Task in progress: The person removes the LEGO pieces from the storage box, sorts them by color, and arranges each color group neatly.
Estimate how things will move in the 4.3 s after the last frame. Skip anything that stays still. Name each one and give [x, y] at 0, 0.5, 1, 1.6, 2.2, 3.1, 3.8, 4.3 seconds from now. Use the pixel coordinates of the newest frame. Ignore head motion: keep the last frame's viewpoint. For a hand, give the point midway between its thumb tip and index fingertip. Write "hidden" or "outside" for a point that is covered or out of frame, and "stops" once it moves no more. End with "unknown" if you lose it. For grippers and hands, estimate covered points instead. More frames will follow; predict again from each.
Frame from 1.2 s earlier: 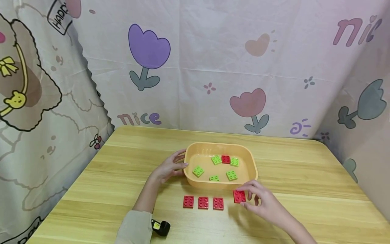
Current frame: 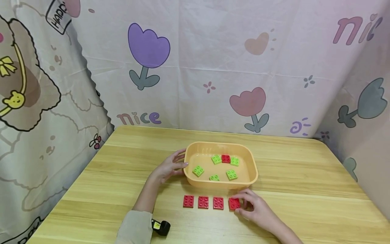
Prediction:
right hand: [230, 207] [229, 207] [230, 207] [233, 200] [228, 170] [222, 161] [218, 164] [217, 163]

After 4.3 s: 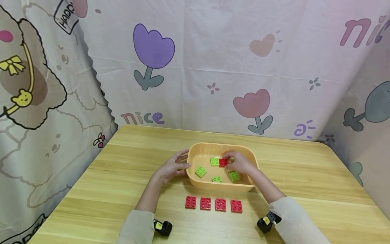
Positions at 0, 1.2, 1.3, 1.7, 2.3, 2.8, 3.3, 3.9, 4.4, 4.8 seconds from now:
red LEGO piece: [224, 163] [226, 161] [228, 161] [233, 164] [246, 178] [255, 192] [255, 200] [256, 204] [253, 206] [253, 207]
right hand: [220, 164] [225, 163] [226, 163] [232, 167] [244, 180] [253, 196] [254, 204] [253, 207] [251, 210] [251, 211]

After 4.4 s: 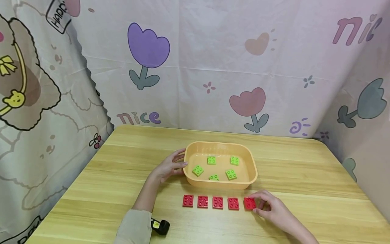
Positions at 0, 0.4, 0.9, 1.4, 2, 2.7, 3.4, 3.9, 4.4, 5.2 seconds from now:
right hand: [248, 207] [247, 208] [247, 208] [250, 205] [236, 186] [207, 172] [195, 169] stops

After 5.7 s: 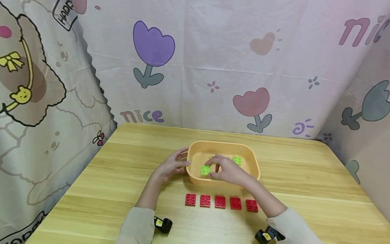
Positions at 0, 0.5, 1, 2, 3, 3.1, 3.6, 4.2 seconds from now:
green LEGO piece: [205, 170] [205, 178] [201, 193] [191, 210] [188, 218] stops
right hand: [203, 173] [202, 181] [198, 196] [188, 214] [185, 222] stops

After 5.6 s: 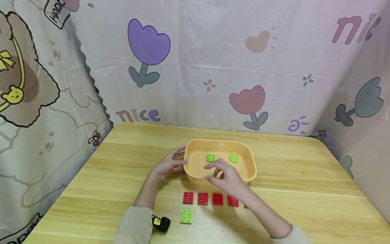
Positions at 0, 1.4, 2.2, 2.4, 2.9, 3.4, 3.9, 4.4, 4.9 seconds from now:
green LEGO piece: [211, 157] [211, 157] [211, 158] [210, 157] [211, 155] [210, 159] [208, 171] [207, 191] [205, 206]
right hand: [201, 176] [207, 158] [208, 159] [207, 158] [207, 158] [207, 162] [205, 174] [204, 194] [202, 210]

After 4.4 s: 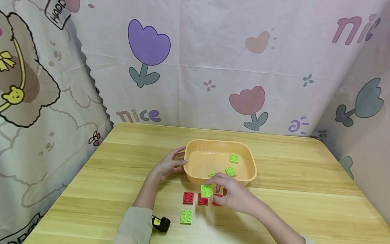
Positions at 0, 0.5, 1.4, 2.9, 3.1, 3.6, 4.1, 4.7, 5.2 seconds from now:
green LEGO piece: [207, 191] [204, 206] [202, 216] stops
right hand: [204, 194] [202, 210] [199, 221] [198, 222] [198, 220] [204, 202] [212, 173] [212, 172] [212, 176]

